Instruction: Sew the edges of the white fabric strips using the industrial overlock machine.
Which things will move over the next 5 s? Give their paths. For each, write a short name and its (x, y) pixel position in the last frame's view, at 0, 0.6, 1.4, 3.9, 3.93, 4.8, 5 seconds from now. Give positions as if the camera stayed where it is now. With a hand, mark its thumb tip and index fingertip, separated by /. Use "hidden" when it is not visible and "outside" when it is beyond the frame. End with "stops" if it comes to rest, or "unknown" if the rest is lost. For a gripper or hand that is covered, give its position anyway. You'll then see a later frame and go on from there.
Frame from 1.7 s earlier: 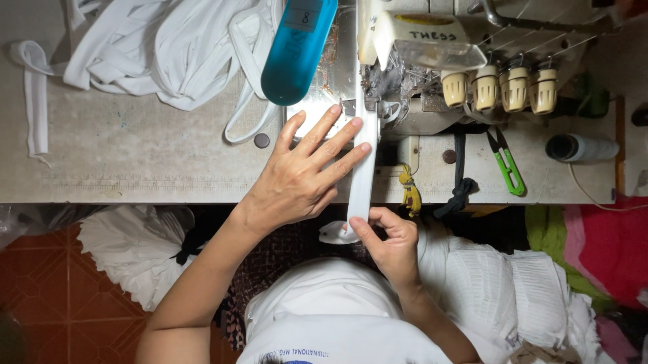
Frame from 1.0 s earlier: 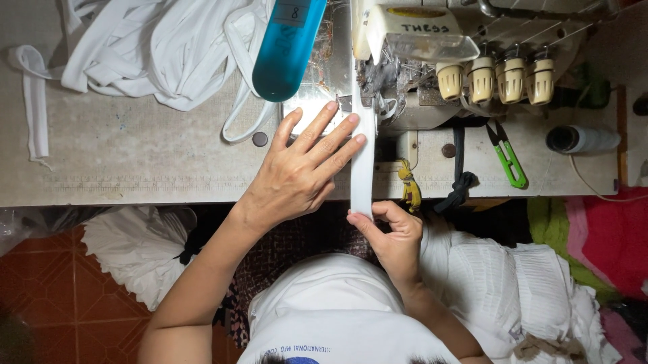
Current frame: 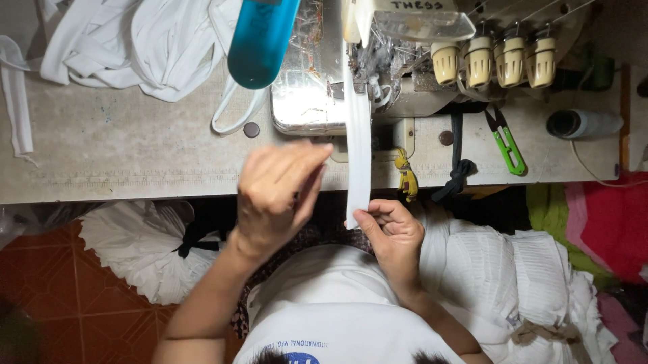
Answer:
white fabric strip: (358, 147) (357, 129) (348, 43) (347, 10) stops
white fabric strip: hidden hidden hidden (300, 239) (323, 248) (353, 157) (347, 156)
left hand: (326, 168)/(336, 155) (342, 153)/(360, 142) (345, 150)/(376, 118) (276, 230)/(307, 216) (299, 237)/(331, 229) (357, 101)/(360, 74) (365, 111)/(364, 97)
right hand: (357, 214)/(365, 206) (363, 178)/(381, 159) (397, 131)/(404, 129) (322, 270)/(322, 212) (329, 272)/(325, 221) (361, 192)/(357, 178) (360, 163)/(355, 156)

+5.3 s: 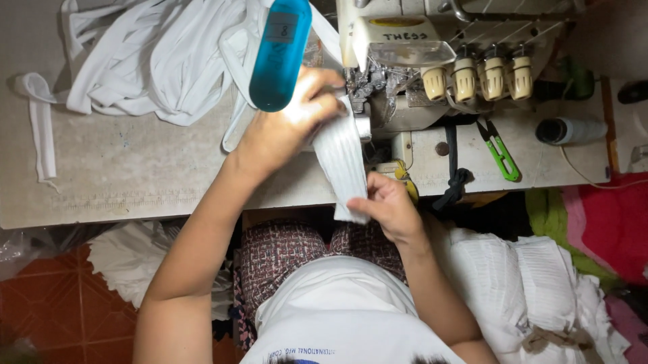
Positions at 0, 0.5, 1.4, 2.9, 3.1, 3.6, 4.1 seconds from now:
white fabric strip: (343, 162) (354, 191) (344, 202) (354, 204) (360, 204) (354, 205) (352, 203)
left hand: (338, 110)/(334, 112) (308, 130)/(314, 134) (321, 117)/(307, 109) (347, 165)/(344, 125) (346, 167)/(347, 126) (361, 186)/(346, 126) (362, 187)/(347, 126)
right hand: (345, 203)/(356, 199) (399, 248)/(399, 212) (367, 271)/(362, 259) (356, 292)/(346, 292) (361, 279)/(350, 282) (352, 282)/(345, 279) (349, 278)/(339, 270)

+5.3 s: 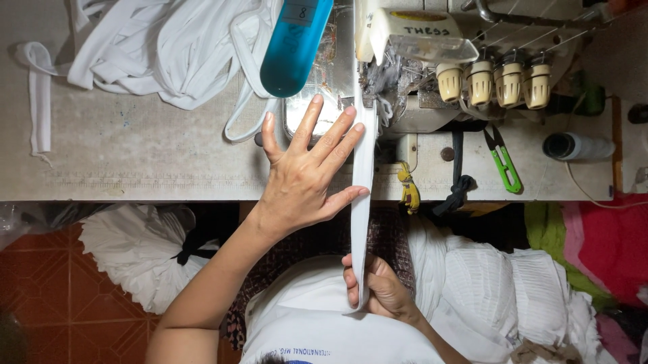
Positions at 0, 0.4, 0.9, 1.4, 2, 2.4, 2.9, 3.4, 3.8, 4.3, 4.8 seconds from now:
white fabric strip: (361, 187) (360, 182) (363, 165) (366, 131) (361, 102) (356, 48) (355, 46) (179, 75) stops
white fabric strip: hidden hidden hidden hidden hidden hidden hidden (450, 261) (350, 238) (280, 180) (346, 208)
left hand: (371, 188)/(361, 125) (370, 189)/(362, 126) (349, 182)/(370, 143) (352, 193)/(371, 154) (332, 156)/(360, 128) (360, 152)/(385, 106) (345, 40)/(349, 16) (177, 89)/(140, 46) (337, 240)/(344, 231) (221, 157)/(240, 136) (340, 215)/(359, 218)
right hand: (353, 271)/(344, 263) (352, 265)/(344, 253) (357, 225)/(353, 222) (363, 180)/(356, 186) (370, 140)/(357, 160) (395, 160)/(378, 178) (424, 259)/(429, 255) (460, 252)/(459, 251) (373, 230)/(367, 230) (339, 219)/(352, 221) (339, 235)/(344, 194)

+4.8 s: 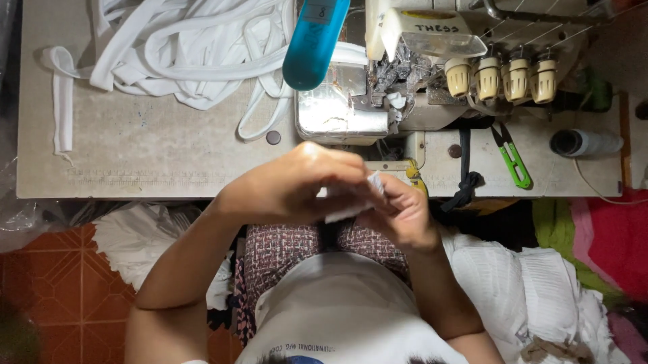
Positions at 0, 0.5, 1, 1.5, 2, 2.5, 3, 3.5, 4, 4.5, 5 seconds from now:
white fabric strip: (359, 197) (361, 178) (363, 173) (382, 173) (383, 178) (360, 201) (370, 196) (372, 183) (368, 164) (368, 150) (359, 172)
left hand: (356, 200)/(374, 204) (364, 153)/(381, 167) (342, 100)/(346, 99) (323, 127)/(327, 126) (336, 102)/(328, 97) (344, 172)/(370, 134) (368, 156)/(369, 117) (353, 159)/(372, 121) (350, 166)/(379, 130) (358, 174)/(379, 130) (348, 256)/(344, 256)
right hand: (352, 225)/(356, 185) (362, 173)/(365, 161) (376, 232)/(368, 226) (410, 246)/(429, 219) (429, 228)/(430, 235) (356, 272)/(370, 273) (359, 282)/(375, 286) (370, 252)/(374, 264) (370, 207)/(364, 216) (372, 187)/(366, 177) (345, 254)/(353, 254)

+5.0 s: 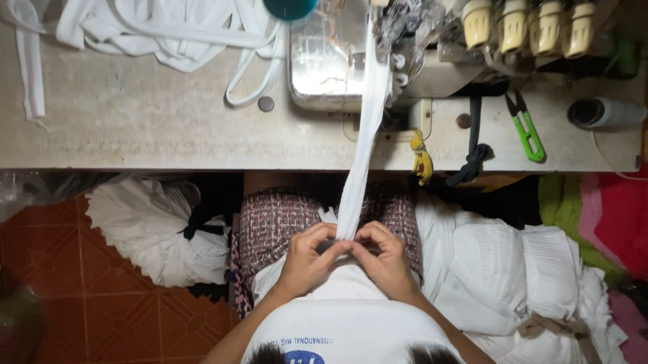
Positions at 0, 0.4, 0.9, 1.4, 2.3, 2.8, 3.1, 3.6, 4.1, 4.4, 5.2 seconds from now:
white fabric strip: (362, 157) (355, 147) (350, 142) (350, 99) (356, 126) (366, 137) (366, 139) (375, 143) (364, 144) (366, 137) (366, 108)
left hand: (350, 244)/(346, 244) (336, 232)/(348, 247) (342, 233)/(341, 227) (326, 195)/(339, 171) (322, 202)/(344, 180) (341, 254)/(337, 247) (346, 255)/(347, 244) (324, 150)/(340, 130) (341, 104)/(368, 76) (340, 112)/(369, 84) (354, 129)/(370, 89)
right hand: (347, 242)/(354, 241) (349, 208)/(333, 197) (358, 111)/(363, 112) (340, 180)/(344, 171) (332, 204)/(335, 192) (346, 239)/(343, 226) (353, 249)/(339, 224) (372, 265)/(355, 266) (354, 235)/(344, 239) (354, 219)/(367, 230) (362, 147)/(362, 164)

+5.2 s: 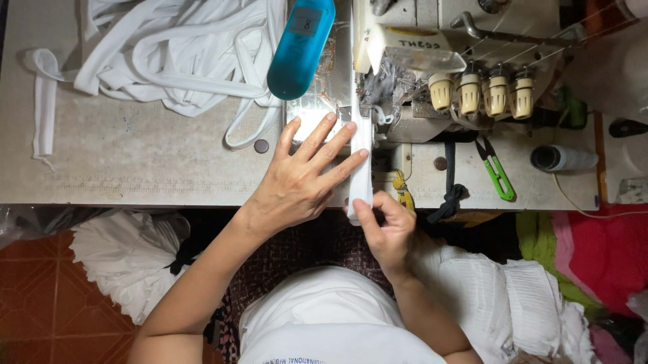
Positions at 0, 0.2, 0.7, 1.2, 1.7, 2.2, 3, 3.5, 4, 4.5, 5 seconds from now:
white fabric strip: (360, 167) (358, 159) (360, 161) (360, 168) (372, 173) (364, 166) (364, 132) (360, 72) (354, 66) (262, 108) (262, 108)
white fabric strip: hidden hidden hidden hidden hidden hidden hidden hidden hidden (433, 275) (379, 240)
left hand: (350, 185)/(365, 152) (348, 190)/(366, 146) (335, 219)/(344, 193) (346, 232)/(348, 206) (319, 200)/(337, 174) (340, 157)/(361, 152) (334, 159)/(358, 152) (347, 155)/(379, 124) (347, 61)/(328, 49) (203, 152)/(211, 132) (346, 243)/(349, 237)
right hand: (358, 201)/(357, 216) (359, 184)/(350, 196) (347, 217)/(352, 210) (348, 233)/(355, 258) (364, 255)/(364, 251) (357, 216)/(355, 227) (372, 149)/(365, 175) (401, 205)/(394, 227) (421, 281)/(423, 287) (447, 267)/(448, 265) (413, 207)/(419, 209)

